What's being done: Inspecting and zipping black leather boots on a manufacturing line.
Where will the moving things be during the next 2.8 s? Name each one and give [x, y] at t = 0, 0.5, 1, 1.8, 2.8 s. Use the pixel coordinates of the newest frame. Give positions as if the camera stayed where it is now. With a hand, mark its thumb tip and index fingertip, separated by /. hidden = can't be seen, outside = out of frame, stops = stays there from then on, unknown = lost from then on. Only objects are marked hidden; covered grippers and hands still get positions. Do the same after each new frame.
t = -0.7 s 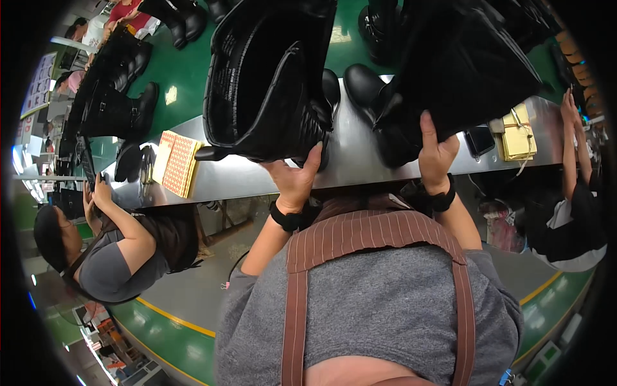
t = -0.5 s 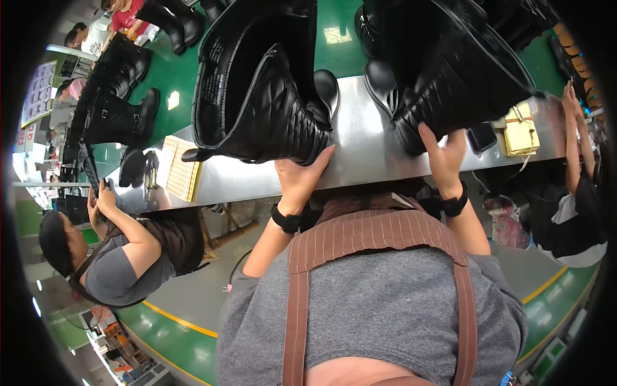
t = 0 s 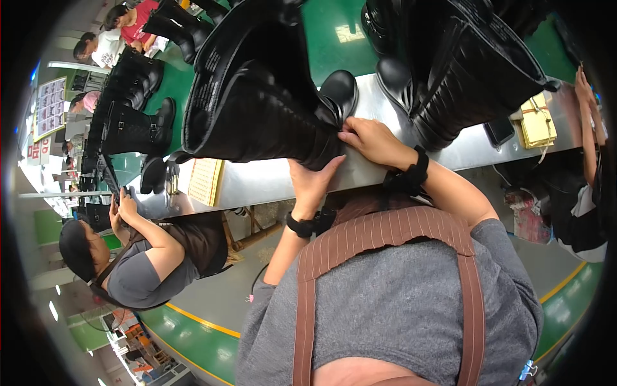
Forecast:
tall black quilted leather boot: [270, 108] [276, 106] [282, 105] [282, 105] [289, 114]
tall black quilted leather boot: [455, 82] [455, 82] [464, 80] [459, 64] [453, 92]
left hand: [340, 156]/[305, 136] [341, 147]/[315, 133] [395, 136]/[394, 119] [425, 21]/[449, 59] [339, 134]/[343, 113]
right hand: [341, 135]/[348, 131] [311, 53]/[324, 106] [431, 141]/[449, 112] [421, 136]/[429, 111] [435, 124]/[407, 111]

